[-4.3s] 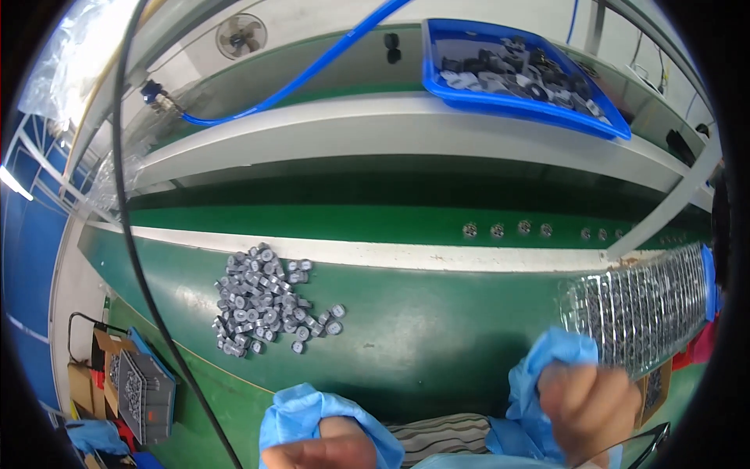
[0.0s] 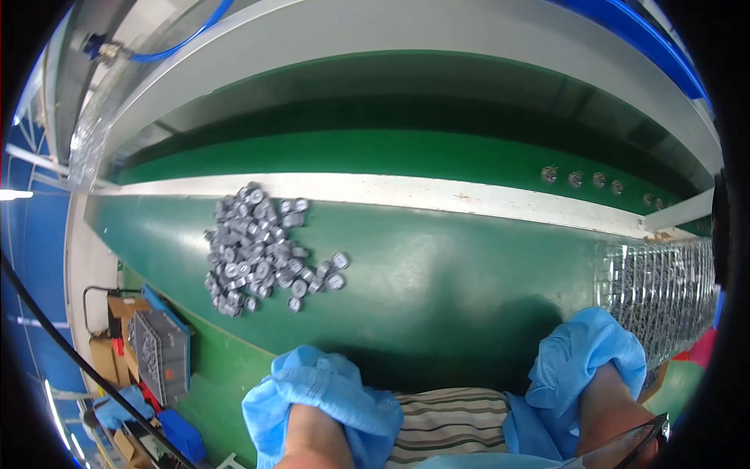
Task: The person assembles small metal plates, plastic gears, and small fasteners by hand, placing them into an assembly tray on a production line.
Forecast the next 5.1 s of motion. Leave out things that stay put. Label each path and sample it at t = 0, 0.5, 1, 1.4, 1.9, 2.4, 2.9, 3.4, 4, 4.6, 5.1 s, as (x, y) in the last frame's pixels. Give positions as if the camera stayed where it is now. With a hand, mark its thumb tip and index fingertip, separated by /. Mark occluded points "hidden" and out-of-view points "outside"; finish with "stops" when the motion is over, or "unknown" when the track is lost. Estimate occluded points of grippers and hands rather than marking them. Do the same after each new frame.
first bunch of small metal plates: hidden hidden hidden hidden hidden hidden hidden (620, 297) (589, 288) (539, 274) (539, 274)

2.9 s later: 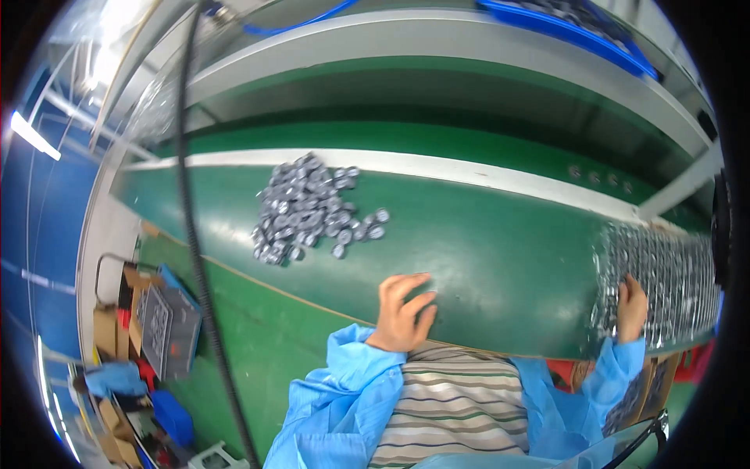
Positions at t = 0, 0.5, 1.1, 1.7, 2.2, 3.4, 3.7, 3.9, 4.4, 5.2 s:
first bunch of small metal plates: hidden (621, 276) (590, 259) (545, 236) stops
second bunch of small metal plates: hidden hidden hidden hidden hidden (624, 252) (542, 210) (536, 211) (520, 213) (520, 213)
left hand: (432, 305)/(431, 293) (428, 285)/(431, 261) (432, 288)/(435, 267) (432, 292)/(436, 275) (432, 294)/(437, 278) stops
right hand: (625, 288)/(630, 276) (617, 284)/(621, 270) (549, 257)/(555, 233) (618, 257)/(627, 251) (618, 256)/(623, 253) (621, 251)/(626, 246) (546, 224)/(547, 210) (518, 224)/(521, 219) (619, 231)/(624, 229) (620, 240)/(618, 231)

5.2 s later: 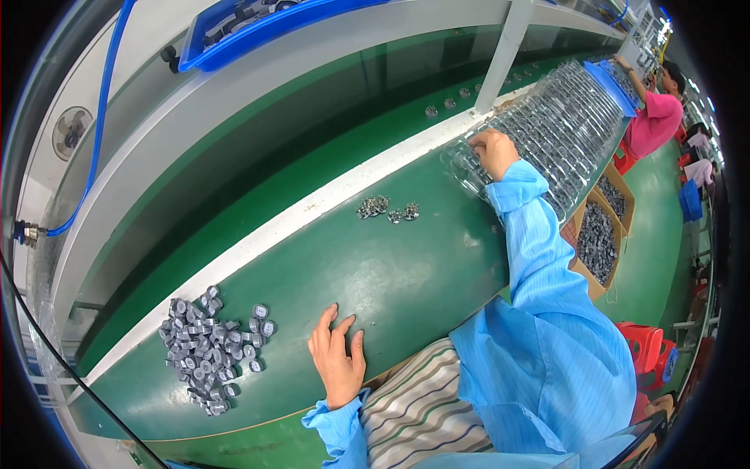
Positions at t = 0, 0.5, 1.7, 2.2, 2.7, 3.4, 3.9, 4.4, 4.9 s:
second bunch of small metal plates: (373, 208) (373, 208) (373, 208) (373, 208) (373, 208) (373, 208) (373, 208) (355, 227) (328, 271)
third bunch of small metal plates: (476, 145) (484, 142) (318, 234) (298, 279) stops
fourth bunch of small metal plates: hidden hidden hidden hidden (505, 171) (356, 232) (317, 283) stops
left hand: (361, 335)/(352, 321) (359, 336)/(351, 323) (357, 338)/(350, 324) (358, 337)/(350, 323) (357, 337)/(350, 323) (362, 335)/(354, 320) (361, 333)/(352, 319) (361, 333)/(353, 320) (337, 338)/(326, 325)
right hand: (479, 148)/(472, 143) (485, 147)/(480, 139) (333, 250)/(325, 243) (489, 173)/(488, 165) (502, 176)/(499, 169) (386, 234)/(373, 225) (381, 233)/(363, 218) (343, 223)/(318, 209) (299, 233)/(282, 241)

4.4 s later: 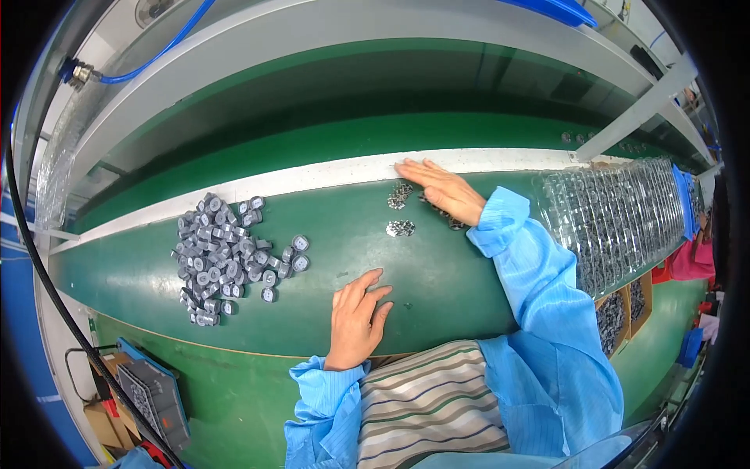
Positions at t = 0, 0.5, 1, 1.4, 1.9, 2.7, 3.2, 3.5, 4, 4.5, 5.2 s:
second bunch of small metal plates: (431, 202) (391, 233) stops
gray plastic gear housing: (300, 243) (300, 243) (300, 243) (301, 234) (302, 222) (324, 206) (304, 209) (367, 127) (388, 117) stops
small round metal plate: hidden hidden hidden (364, 217) (362, 205) (271, 199) (272, 207) (362, 127) (388, 116) stops
gray plastic gear housing: hidden (256, 202) (256, 202) (256, 202) (256, 202) (256, 202) (256, 202) (274, 201) (307, 200) (346, 207) (357, 188)
small round metal plate: hidden hidden hidden hidden hidden hidden hidden (375, 212) (375, 212) (349, 202) (358, 186)
left hand: (388, 305)/(388, 290) (364, 300)/(361, 283) (309, 252)/(292, 231) (312, 239)/(299, 218) (308, 231)/(298, 213) (359, 211)/(338, 195) (351, 212)/(333, 199) (297, 203)/(267, 188) (306, 215)/(301, 200) (352, 214)/(340, 196) (350, 212)/(339, 201)
right hand: (427, 193)/(403, 167) (381, 182)/(354, 181) (370, 215)/(357, 215) (376, 217)/(373, 211) (376, 202)/(374, 200) (343, 200)/(347, 191) (346, 204)/(343, 190) (388, 123)/(384, 118) (379, 204)/(372, 196) (355, 195)/(354, 191) (363, 182)/(360, 177)

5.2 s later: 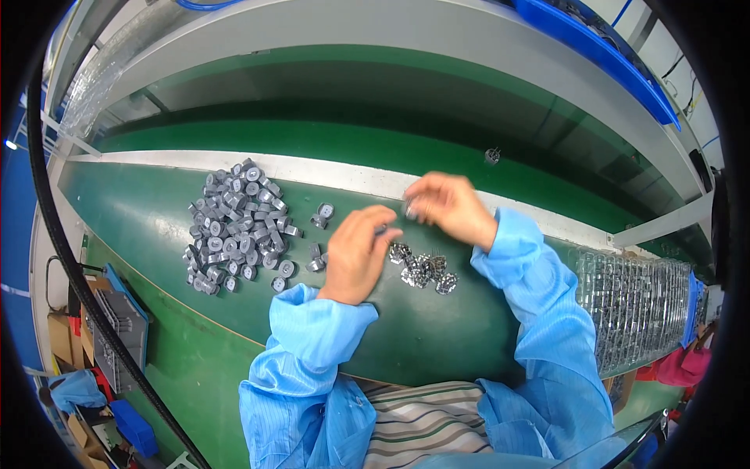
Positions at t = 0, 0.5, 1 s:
gray plastic gear housing: (411, 209) (470, 162) (470, 162)
small round metal plate: (411, 206) (470, 160) (470, 160)
gray plastic gear housing: (381, 229) (359, 203) (379, 215)
small round metal plate: hidden (402, 249) (420, 218)
left hand: (394, 230)/(389, 215) (368, 214)/(360, 182) (387, 226)/(380, 199)
right hand: (415, 203)/(413, 197) (417, 228)/(418, 215) (418, 210)/(421, 203)

